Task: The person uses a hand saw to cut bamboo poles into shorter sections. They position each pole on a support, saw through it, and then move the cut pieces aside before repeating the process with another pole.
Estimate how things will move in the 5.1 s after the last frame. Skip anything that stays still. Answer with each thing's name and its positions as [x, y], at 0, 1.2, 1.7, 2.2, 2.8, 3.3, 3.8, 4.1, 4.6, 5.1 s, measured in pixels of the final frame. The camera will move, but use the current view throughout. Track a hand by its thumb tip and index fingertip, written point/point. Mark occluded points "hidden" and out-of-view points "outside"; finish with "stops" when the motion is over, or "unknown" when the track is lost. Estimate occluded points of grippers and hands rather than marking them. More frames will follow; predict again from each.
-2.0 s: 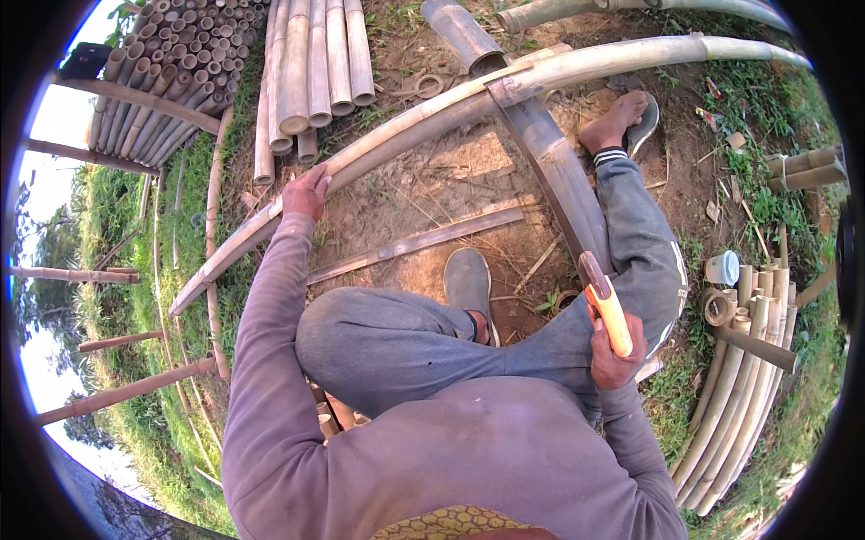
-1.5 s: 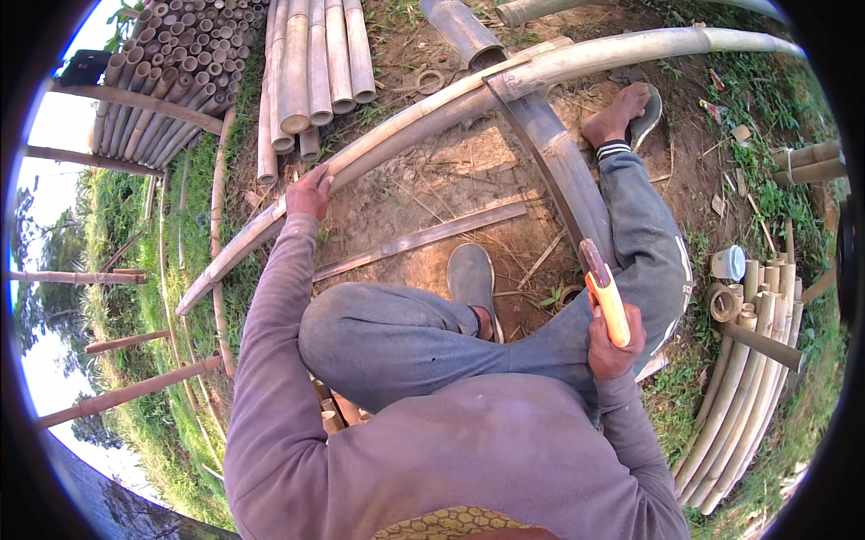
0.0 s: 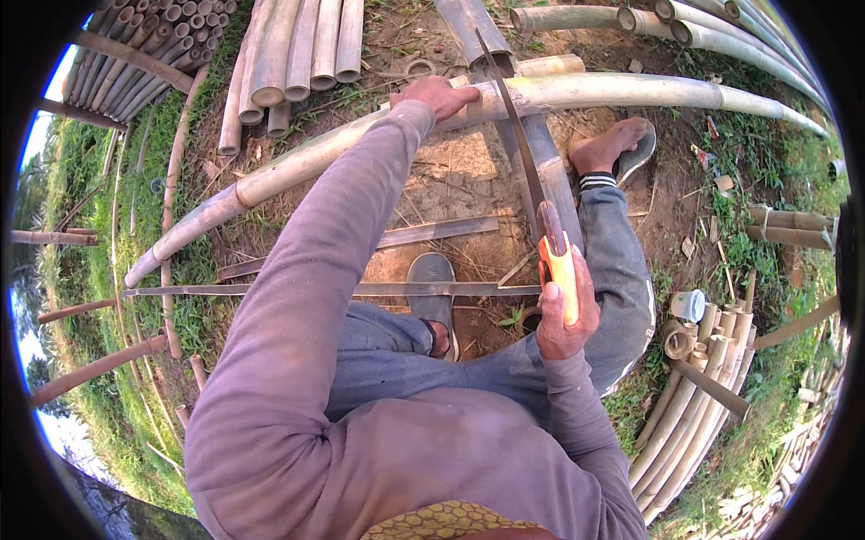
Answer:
hand saw with orange handle: [537, 189] [525, 190] [532, 205] [507, 127] [506, 123] [502, 88] [506, 131] [519, 197] [513, 145] [504, 108]
long green bamboo pole: [534, 94] [523, 94] [526, 95] [541, 90] [552, 91] [557, 93] [542, 92] [527, 89] [538, 88] [547, 86]
left hand: [476, 96]/[448, 94] [482, 95]/[448, 93] [482, 96]/[450, 96] [409, 131]/[395, 74] [335, 169]/[321, 137] [338, 167]/[327, 133] [333, 173]/[321, 137] stops
right hand: [549, 287]/[574, 252] [548, 268]/[564, 237] [550, 286]/[567, 253] [532, 190]/[545, 164] [522, 190]/[541, 159] [525, 153]/[541, 130] [533, 205]/[550, 178] [542, 274]/[562, 243] [543, 215]/[558, 188] [528, 169]/[541, 146]

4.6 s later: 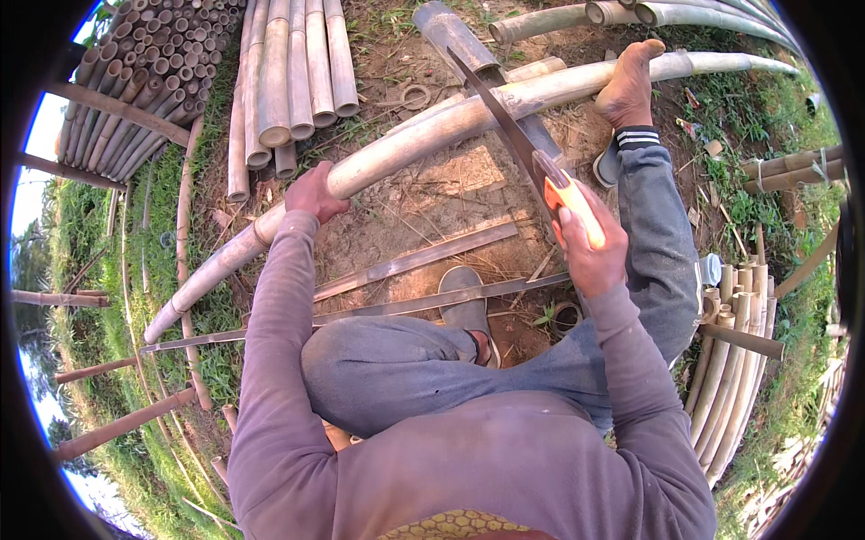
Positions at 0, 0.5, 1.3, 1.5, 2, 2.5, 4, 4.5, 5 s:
hand saw with orange handle: [527, 148] [514, 116] [492, 92] [522, 145] [517, 124] [487, 106] [521, 139] [500, 107] [503, 120]
long green bamboo pole: [534, 96] [542, 93] [536, 95] [535, 97] [531, 96] [515, 91] [531, 95] [535, 97] [533, 104]
left hand: [347, 199]/[331, 169] [346, 201]/[332, 170] [350, 202]/[334, 173] [357, 198]/[343, 169] [351, 202]/[336, 176] [351, 201]/[333, 170] [350, 196]/[338, 165] [349, 205]/[341, 169] [369, 199]/[357, 162]
right hand: [565, 208]/[574, 182] [545, 168]/[552, 146] [519, 140]/[528, 129] [565, 213]/[573, 206] [557, 183]/[557, 187] [538, 166]/[542, 170] [561, 218]/[563, 213] [538, 165]/[541, 164] [535, 181]/[534, 182]

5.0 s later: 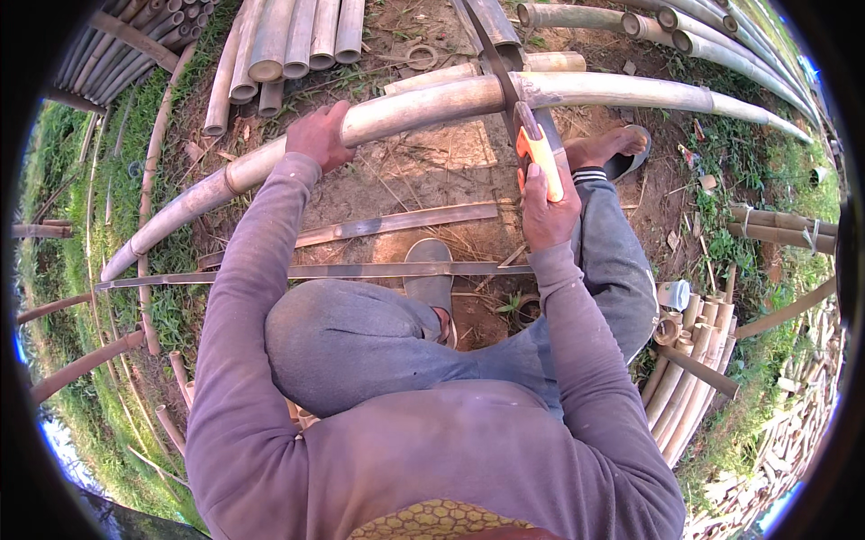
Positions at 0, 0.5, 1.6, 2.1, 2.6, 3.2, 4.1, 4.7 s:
hand saw with orange handle: [512, 97] [521, 112] [517, 93] [513, 98] [514, 99] [519, 95] [536, 168] [545, 182]
right hand: [532, 166]/[530, 167] [540, 190]/[542, 190] [546, 164]/[542, 175] [543, 169]/[543, 180] [537, 172]/[535, 177] [530, 167]/[528, 167] [564, 241]/[559, 246] [564, 275]/[563, 274]

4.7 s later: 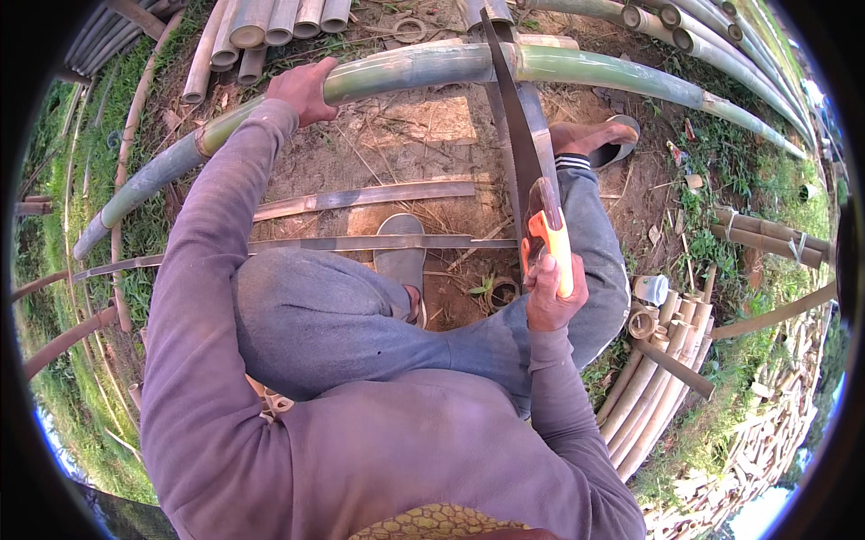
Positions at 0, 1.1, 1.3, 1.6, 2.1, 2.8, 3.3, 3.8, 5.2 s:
hand saw with orange handle: [527, 162] [513, 95] [510, 105] [507, 59] [510, 88] [515, 144] [515, 89] [518, 107] [498, 69]
right hand: [541, 260]/[540, 259] [531, 177]/[527, 186] [531, 191]/[528, 199] [526, 136]/[524, 148] [534, 171]/[531, 180] [532, 226]/[530, 230] [544, 161]/[554, 140] [555, 186]/[566, 158] [504, 133]/[527, 111]

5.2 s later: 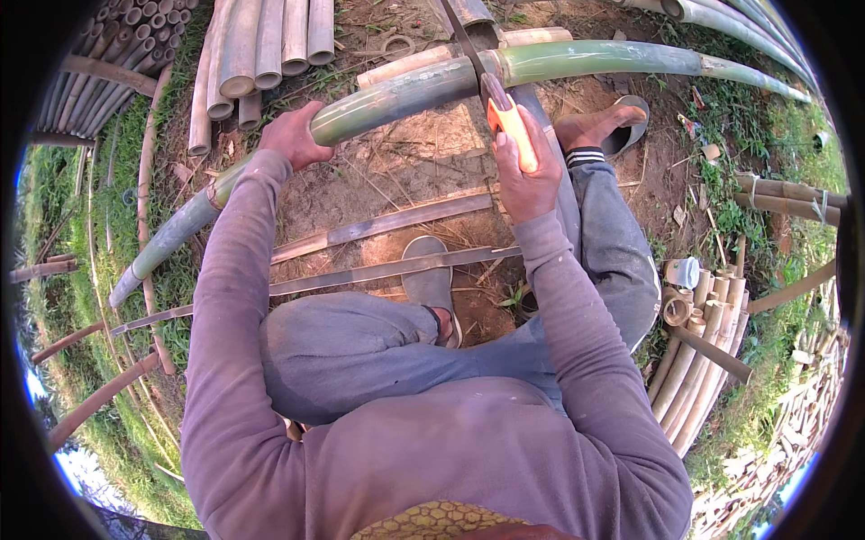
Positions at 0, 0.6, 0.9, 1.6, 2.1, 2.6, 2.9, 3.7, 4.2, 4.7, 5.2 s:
hand saw with orange handle: [487, 81] [505, 155] [483, 75] [507, 161] [463, 178] [428, 156] [428, 156] [428, 156] [449, 161] [450, 164] [454, 172]
long green bamboo pole: [520, 63] [519, 62] [530, 51] [516, 54] [639, 39] [639, 39] [639, 39] [639, 39] [639, 39] [639, 39] [708, 80]
shorter green bamboo section: hidden hidden hidden hidden [261, 209] [264, 274] [291, 234] [279, 8] [208, 12] [207, 33] [207, 33]
left hand: [329, 150]/[326, 111] [325, 152]/[318, 112] [328, 147]/[319, 106] [321, 146]/[309, 107] [321, 210]/[311, 165] [209, 260]/[204, 273] [246, 217]/[255, 204] [346, 99]/[357, 92] [222, 93]/[199, 97] [352, 69]/[331, 38] [452, 123]/[453, 78]
right hand: [505, 146]/[525, 118] [522, 230]/[543, 195] [498, 144]/[519, 113] [516, 219]/[537, 186] [487, 219]/[511, 178] [659, 208]/[647, 199] [717, 259]/[702, 248] [401, 121]/[387, 129] [451, 243]/[454, 224] [475, 251]/[479, 234] [493, 244]/[499, 229]

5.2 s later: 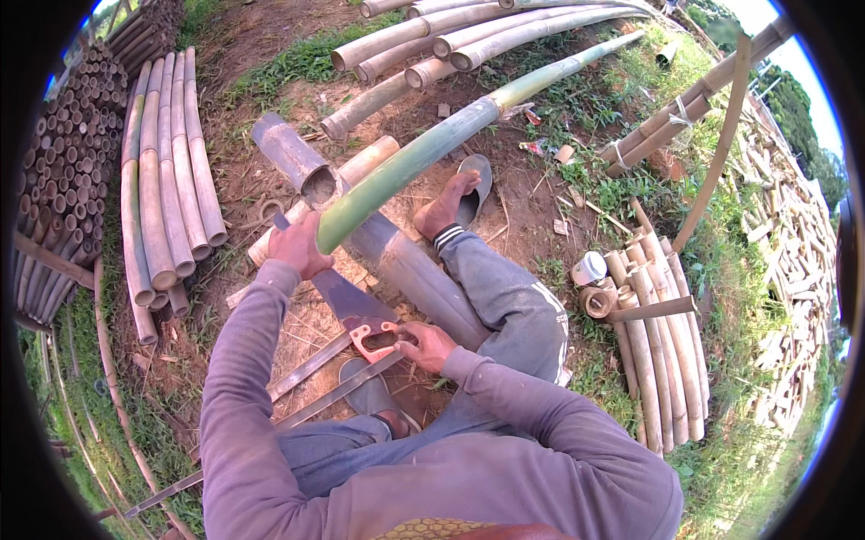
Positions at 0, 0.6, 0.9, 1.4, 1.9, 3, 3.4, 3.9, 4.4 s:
long green bamboo pole: [466, 124] [277, 258] [280, 259] [217, 312] [231, 343] [286, 255] [245, 270] stops
long thin bamboo strip: [318, 405] [318, 405] [318, 405] [318, 405] [318, 405] [318, 405] [318, 405] [251, 462] [203, 429]
left hand: [323, 263]/[310, 226] [157, 467]/[137, 468] [155, 387]/[164, 375] [141, 380]/[150, 388] [192, 405]/[188, 429] [163, 390]/[171, 389] [188, 395]/[185, 405] [230, 456]/[234, 466] [192, 425]/[191, 422]
right hand: [398, 343]/[399, 329] [340, 180]/[325, 186] [249, 367]/[252, 346] [372, 348]/[357, 330] [371, 366]/[358, 352] [355, 208]/[361, 202] [356, 358]/[343, 337] [375, 382]/[366, 367] [363, 313]/[343, 294]

